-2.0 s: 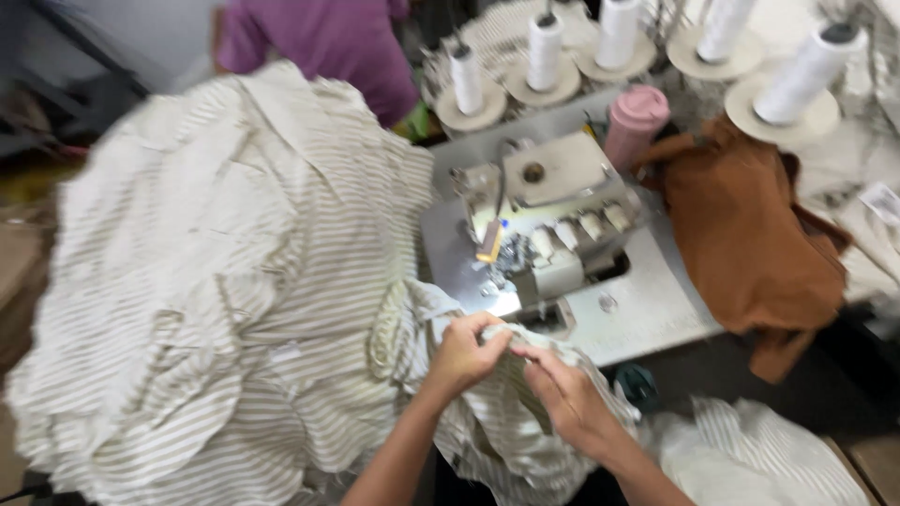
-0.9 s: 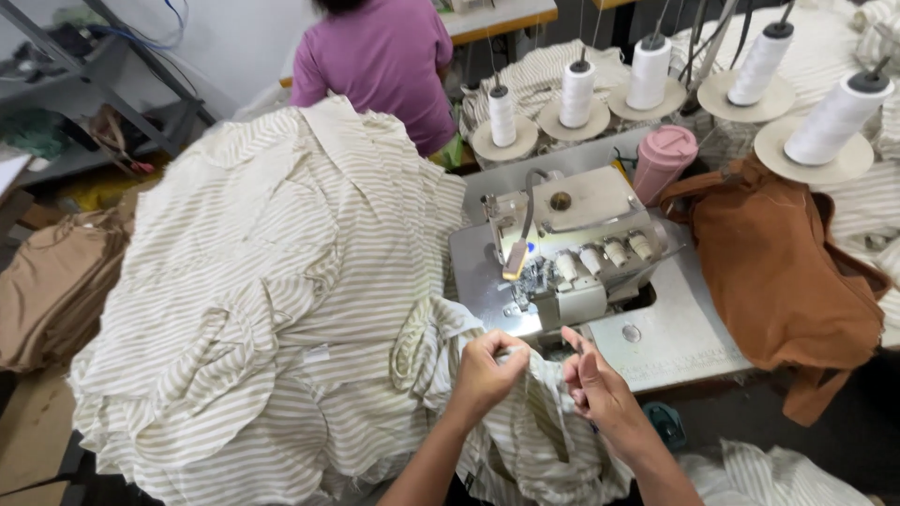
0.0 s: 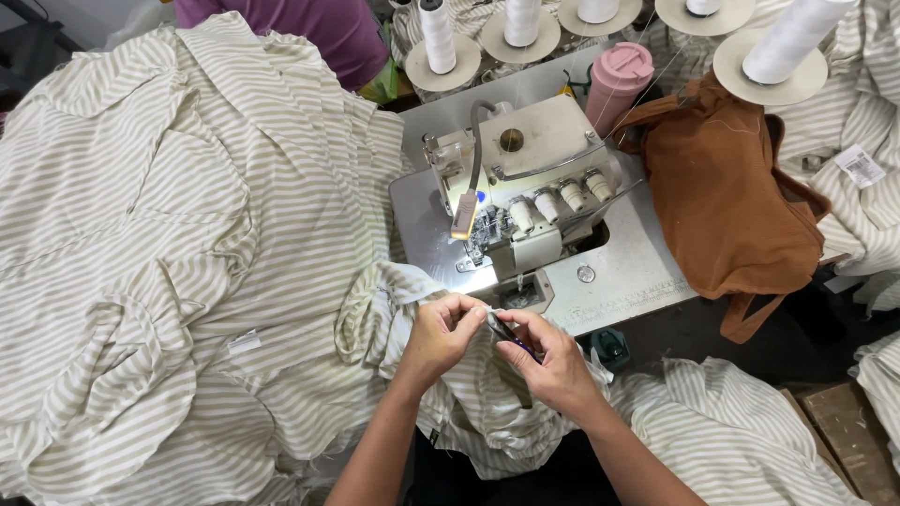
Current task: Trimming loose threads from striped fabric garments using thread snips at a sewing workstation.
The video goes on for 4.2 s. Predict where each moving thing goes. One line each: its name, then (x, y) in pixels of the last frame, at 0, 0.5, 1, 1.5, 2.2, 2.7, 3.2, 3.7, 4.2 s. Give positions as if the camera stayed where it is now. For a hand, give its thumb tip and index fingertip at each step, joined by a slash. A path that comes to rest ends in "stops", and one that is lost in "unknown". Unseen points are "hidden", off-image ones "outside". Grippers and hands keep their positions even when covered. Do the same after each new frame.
thread snips with blue handle: (510, 335) (510, 335) (521, 355) (531, 332) (536, 337) (528, 340) (518, 338) (535, 359) (523, 336)
left hand: (483, 312)/(488, 315) (485, 315)/(489, 317) (489, 316)/(492, 318) (495, 322)/(495, 324) (501, 331)/(496, 332) (495, 318)/(494, 322) (498, 321)/(497, 325) stops
right hand: (502, 346)/(498, 317) (501, 343)/(496, 318) (509, 325)/(503, 322) (502, 324)/(507, 332) (511, 319)/(510, 328) (537, 334)/(515, 309) (511, 345)/(506, 319) (527, 333)/(512, 323) (509, 334)/(511, 322)

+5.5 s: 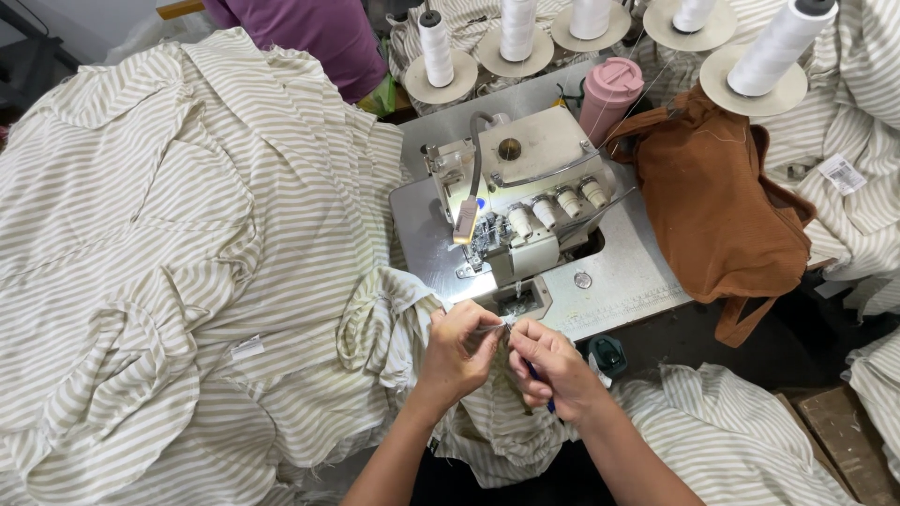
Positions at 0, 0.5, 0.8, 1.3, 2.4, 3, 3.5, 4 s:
beige and white striped garment: (484, 395) (485, 395) (484, 394) (483, 395) (482, 393) (483, 390) (480, 396) (416, 343)
thread snips with blue handle: (532, 368) (534, 366) (540, 363) (538, 338) (545, 320) (536, 360) (535, 361) (533, 348)
right hand: (511, 336)/(519, 352) (514, 332)/(523, 351) (519, 330)/(522, 340) (514, 327)/(517, 332) (512, 318)/(510, 328) (521, 327)/(510, 356) (524, 325)/(512, 355) (523, 320)/(500, 342)

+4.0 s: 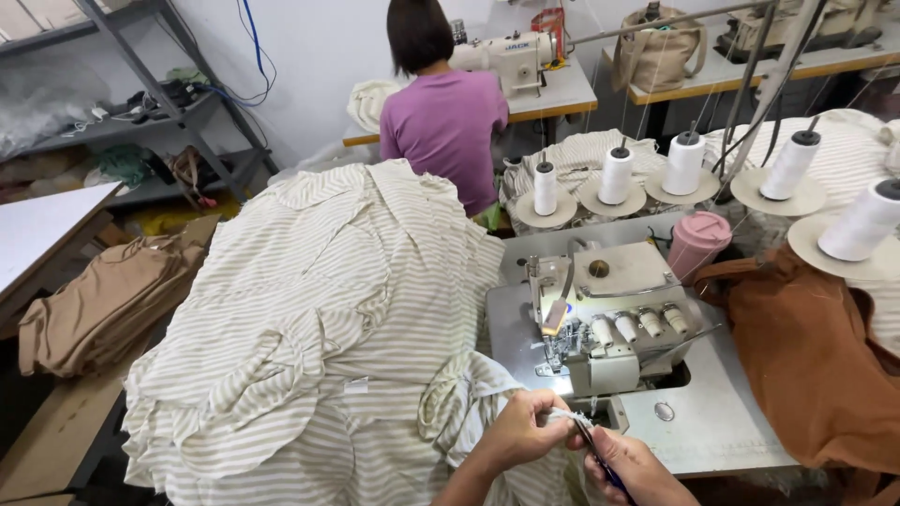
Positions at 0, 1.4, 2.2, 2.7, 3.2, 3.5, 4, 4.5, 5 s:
beige and white striped garment: (492, 422) (552, 495) (479, 418) stops
thread snips with blue handle: (603, 462) (603, 467) (594, 443) (592, 440) (618, 449) (604, 444) (604, 447) (601, 442) (612, 438)
right hand: (596, 429)/(570, 449) (584, 428)/(585, 457) (589, 414)/(580, 447) (587, 413)/(576, 434) (581, 432)/(589, 417) (583, 432)/(581, 424) (584, 431)/(581, 436) (581, 428)/(580, 429) (577, 434)/(577, 437)

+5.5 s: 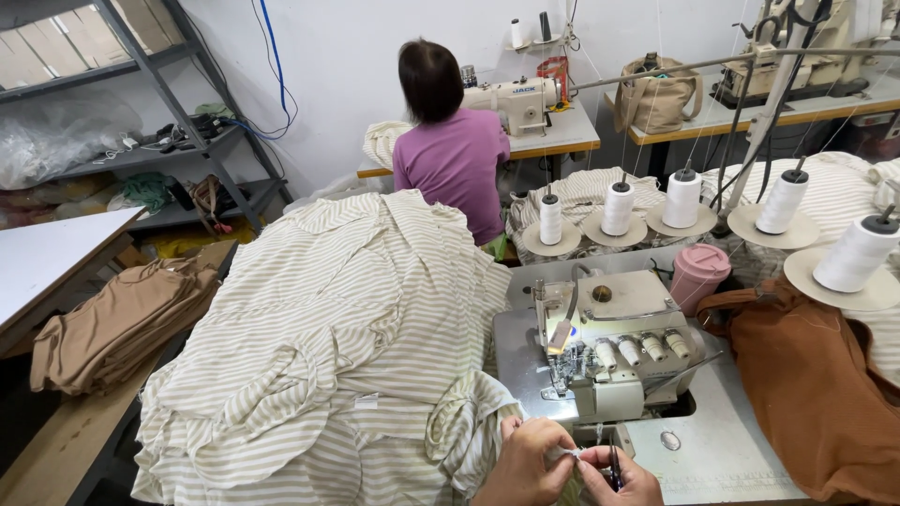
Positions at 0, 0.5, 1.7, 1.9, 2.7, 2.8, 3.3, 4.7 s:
beige and white striped garment: (478, 433) (477, 431) (498, 436) stops
thread snips with blue handle: (615, 469) (614, 470) (608, 485) (603, 487) (594, 484) (594, 484) (595, 486) (585, 487)
left hand: (569, 462)/(569, 457) (569, 453)/(570, 438) (570, 467)/(564, 472) (560, 460)/(559, 464) (561, 465)/(559, 472) (563, 466)/(561, 473) (563, 474)/(558, 477) (564, 479)/(563, 479)
right hand: (579, 464)/(581, 463) (578, 461)/(576, 460) (576, 467)/(577, 472) (572, 467)/(571, 473) (567, 482)/(560, 466) (568, 482)/(561, 472) (572, 477)/(568, 474) (572, 476)/(551, 453)

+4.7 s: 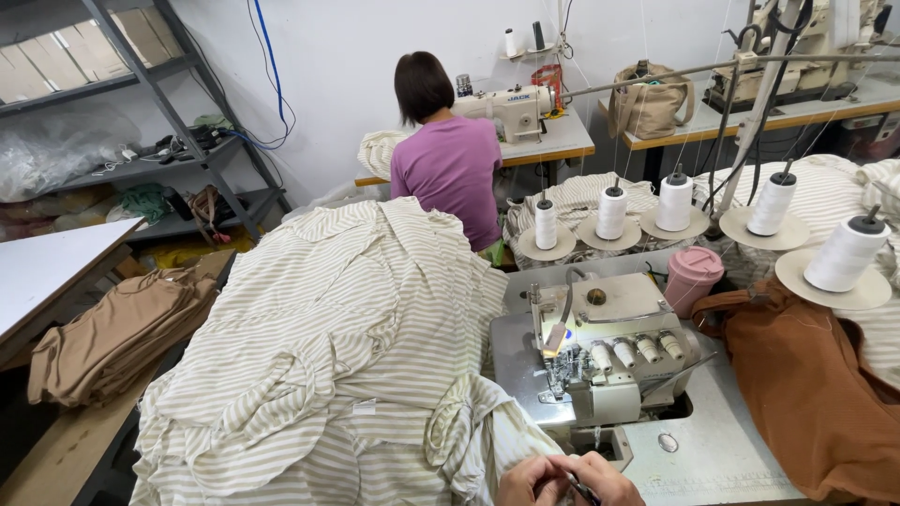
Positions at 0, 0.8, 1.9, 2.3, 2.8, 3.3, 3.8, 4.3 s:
beige and white striped garment: (495, 439) (495, 439) (496, 439) (494, 440) (483, 440) (483, 440) outside outside
thread snips with blue handle: (582, 489) (592, 489) (588, 484) (603, 482) (620, 482) (609, 477) (603, 460) (603, 453)
left hand: (562, 482)/(561, 482) (562, 482)/(555, 487) (561, 471)/(568, 470) (568, 466)/(576, 452) (574, 474)/(565, 471) (577, 468)/(570, 466) (567, 442)/(565, 451) (560, 442)/(563, 451)
right hand: (569, 479)/(548, 456) (564, 481)/(568, 490) (563, 483)/(573, 484) (584, 478)/(589, 477) (599, 473)/(594, 473) (587, 470)/(585, 471) (588, 460)/(584, 457) (578, 446)/(572, 446)

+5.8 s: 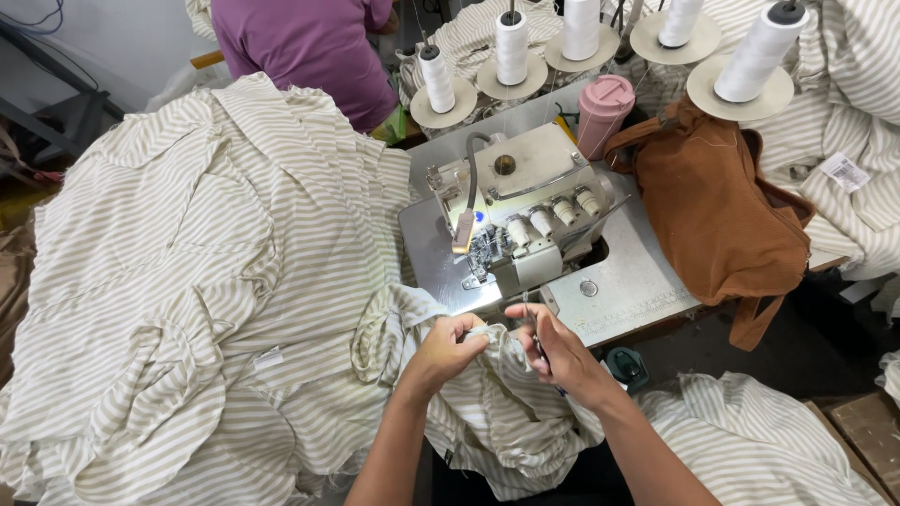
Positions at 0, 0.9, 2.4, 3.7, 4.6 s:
beige and white striped garment: (485, 401) (480, 404) (475, 396) (429, 366) (426, 363)
thread snips with blue handle: (540, 347) (510, 348) (535, 333) (533, 337) (538, 340)
left hand: (492, 338)/(484, 344) (489, 342)/(490, 346) (501, 343)/(503, 337) (501, 339)/(501, 341) (507, 340)/(500, 345)
right hand: (536, 316)/(508, 325) (507, 357)/(499, 348) (514, 335)/(513, 338) stops

